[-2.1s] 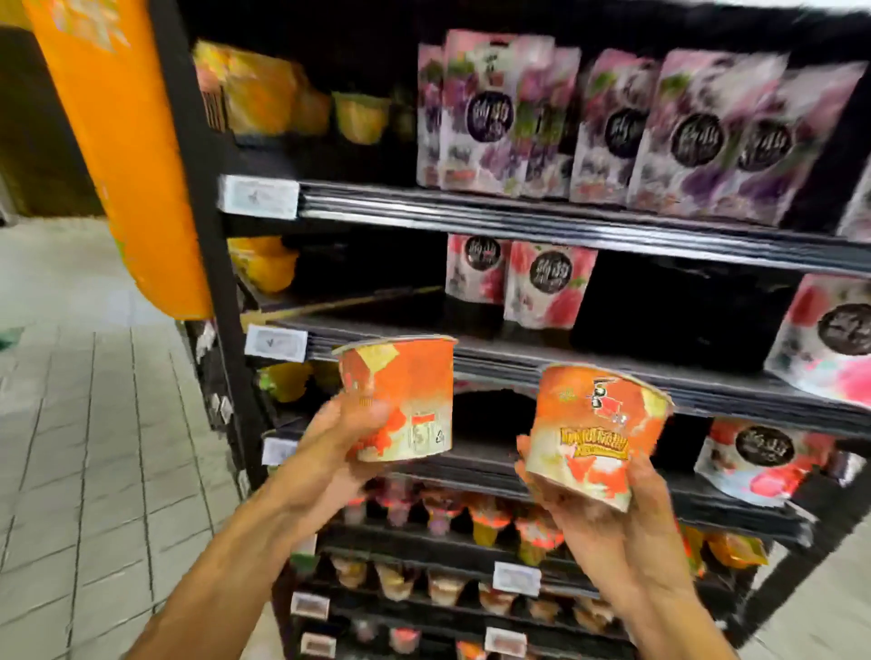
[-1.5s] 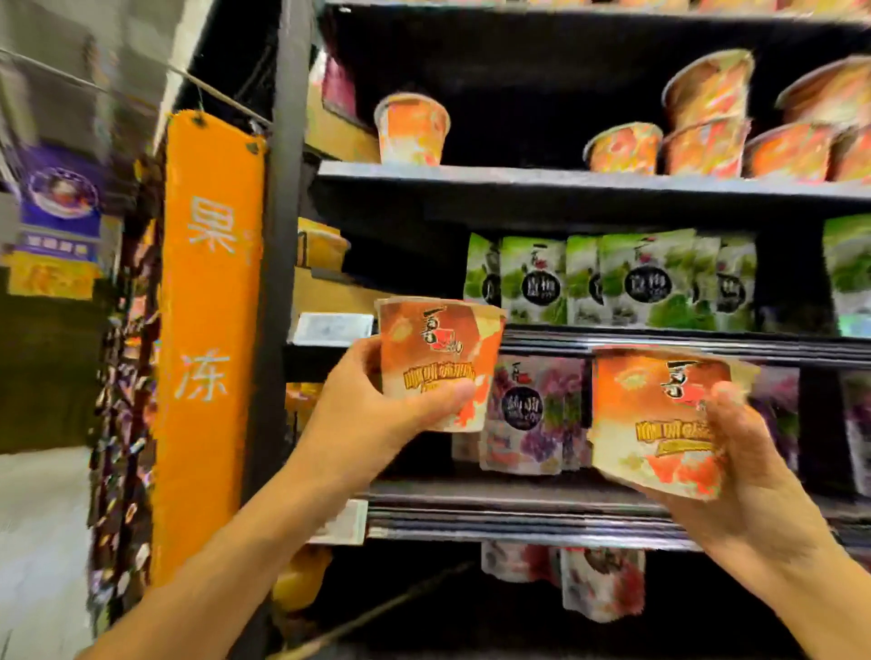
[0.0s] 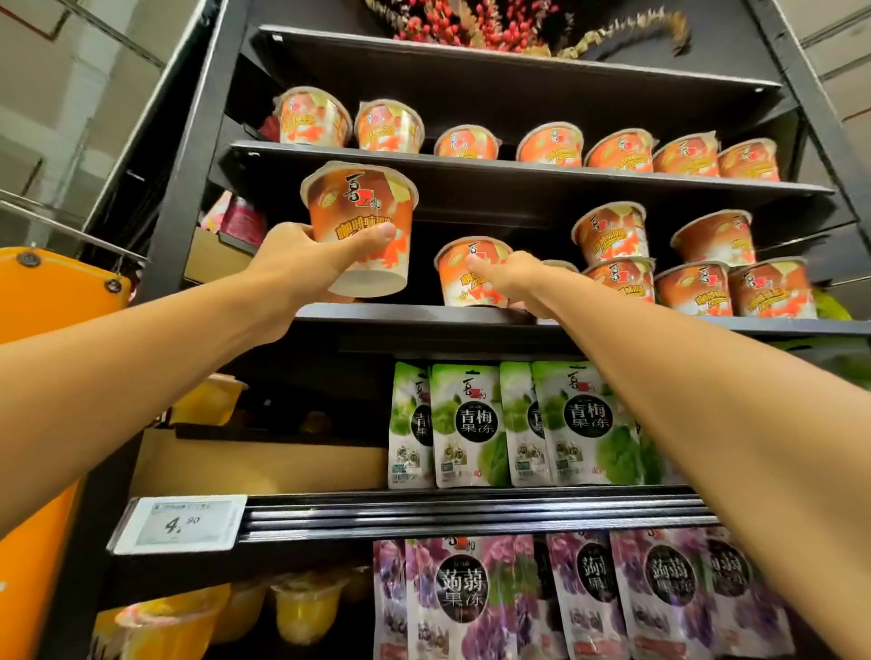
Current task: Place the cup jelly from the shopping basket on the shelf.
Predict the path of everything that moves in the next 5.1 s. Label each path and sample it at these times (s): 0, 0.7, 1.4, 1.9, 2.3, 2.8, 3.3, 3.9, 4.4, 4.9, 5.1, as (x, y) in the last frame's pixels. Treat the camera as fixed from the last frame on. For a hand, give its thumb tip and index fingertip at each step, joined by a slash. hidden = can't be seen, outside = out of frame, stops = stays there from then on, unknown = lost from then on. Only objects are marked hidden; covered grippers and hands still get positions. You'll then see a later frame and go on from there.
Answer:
orange jelly cup: (361, 229) (403, 257) (403, 269) stops
left hand: (398, 226)/(366, 246) (428, 253)/(374, 253) (420, 275)/(374, 285) (406, 274)/(372, 262) (445, 494)/(450, 501) unknown
right hand: (467, 253)/(496, 271) (541, 300)/(536, 314) (539, 305)/(534, 313) (542, 306)/(532, 315) (586, 435)/(561, 406) unknown

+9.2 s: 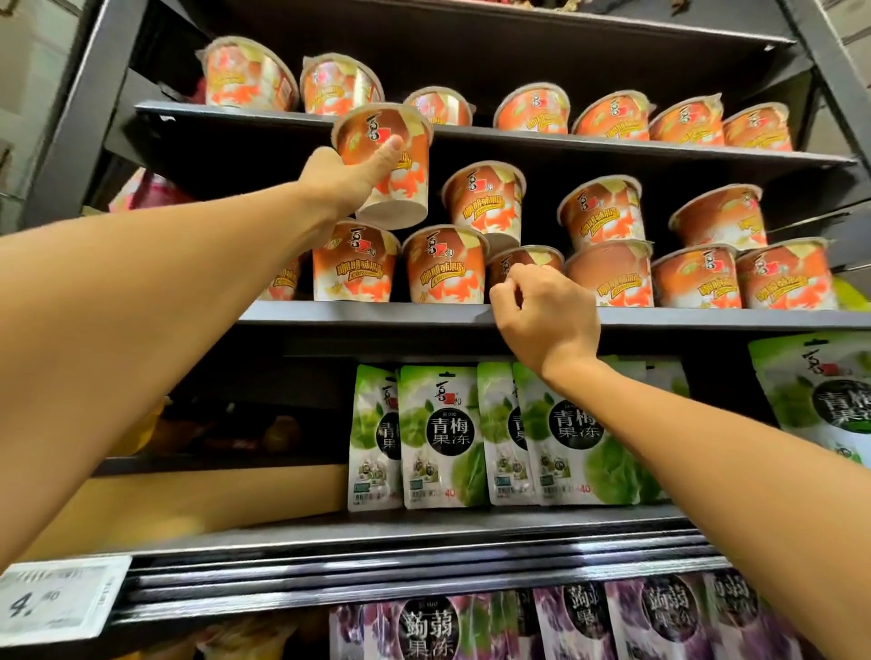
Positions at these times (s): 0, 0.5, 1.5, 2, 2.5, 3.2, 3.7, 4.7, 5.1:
orange jelly cup: (385, 165) (396, 189) hidden hidden hidden hidden hidden (373, 181) (373, 181)
orange jelly cup: hidden hidden hidden hidden hidden hidden hidden (320, 414) (282, 147)
left hand: (404, 127)/(365, 167) (410, 164)/(366, 203) outside unknown
right hand: (507, 278)/(518, 306) (508, 279)/(519, 305) (543, 531)/(563, 572) unknown

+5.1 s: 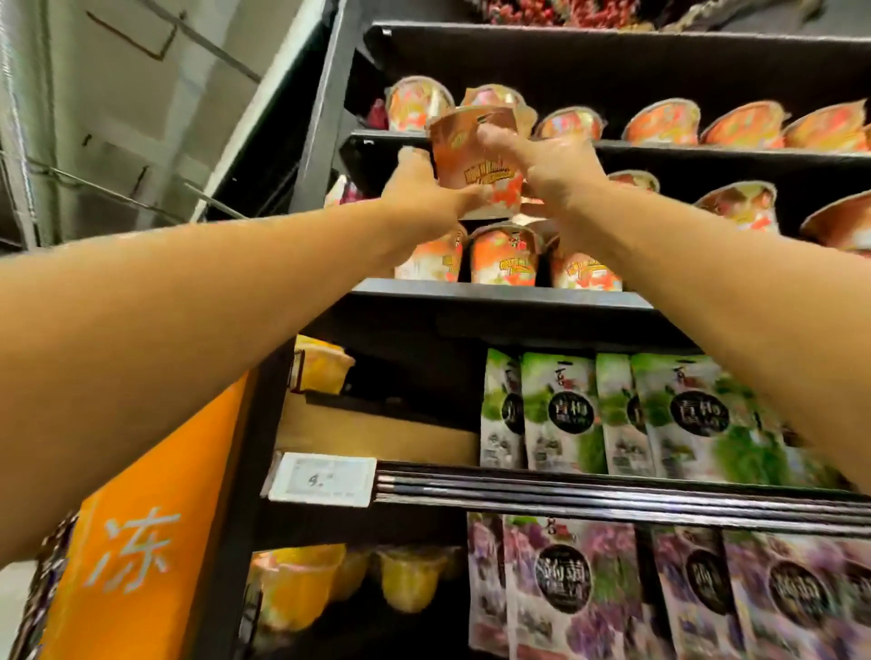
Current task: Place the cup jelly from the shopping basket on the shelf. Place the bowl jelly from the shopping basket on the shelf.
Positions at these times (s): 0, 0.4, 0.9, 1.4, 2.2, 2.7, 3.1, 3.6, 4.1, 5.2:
orange jelly cup: (478, 161) (477, 165) (467, 172) (465, 185) hidden hidden hidden hidden hidden hidden
left hand: (493, 191)/(455, 172) (479, 185)/(437, 167) (480, 178)/(441, 182) (470, 193)/(438, 197) (466, 555)/(480, 578) unknown
right hand: (471, 120)/(505, 154) (464, 139)/(497, 172) (470, 153)/(486, 169) (490, 193)/(485, 183) (748, 613)/(717, 616) unknown

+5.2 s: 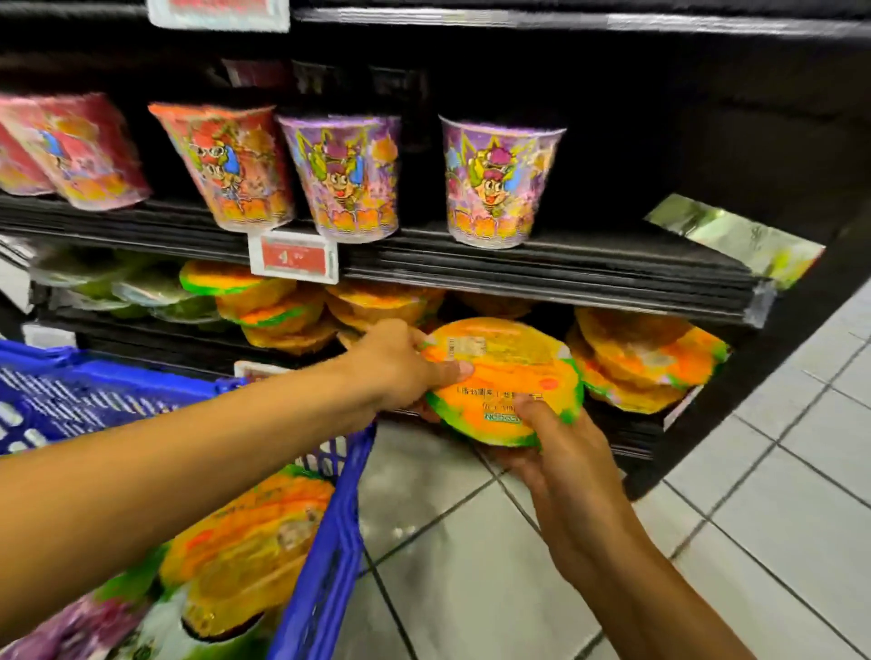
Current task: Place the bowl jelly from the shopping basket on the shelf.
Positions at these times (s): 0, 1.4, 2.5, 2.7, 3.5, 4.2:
mango jelly bowl: (252, 544) (271, 528) (258, 445) (391, 396) (518, 348) (504, 340)
left hand: (473, 369)/(454, 370) (224, 502)/(204, 501) (181, 414)/(218, 390) (350, 396)/(342, 378) (470, 363)/(480, 360) (186, 585)/(185, 576)
right hand: (510, 391)/(520, 364) (246, 482)/(246, 464) (302, 411)/(284, 401) (443, 385)/(419, 414) (545, 358)/(532, 355) (173, 597)/(184, 603)

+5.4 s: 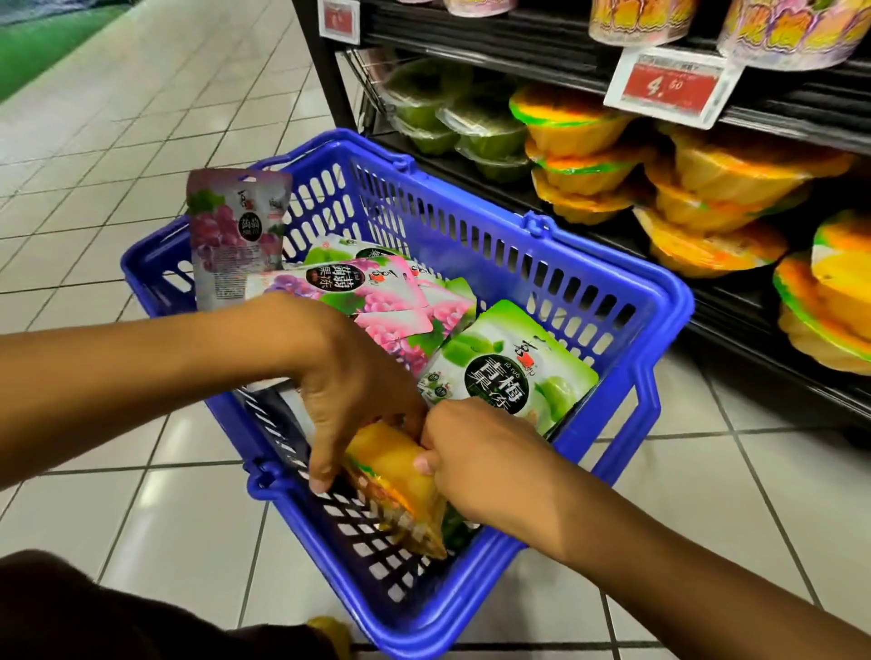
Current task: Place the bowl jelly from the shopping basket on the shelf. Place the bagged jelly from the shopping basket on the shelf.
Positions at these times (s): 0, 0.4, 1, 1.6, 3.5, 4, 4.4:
mango jelly bowl: (399, 486) (383, 434) (714, 250) outside outside stops
right hand: (429, 458)/(450, 463) (435, 327)/(417, 372) outside/(850, 268) outside (454, 403)/(438, 404) (351, 370)/(337, 363) (295, 328)/(315, 372)

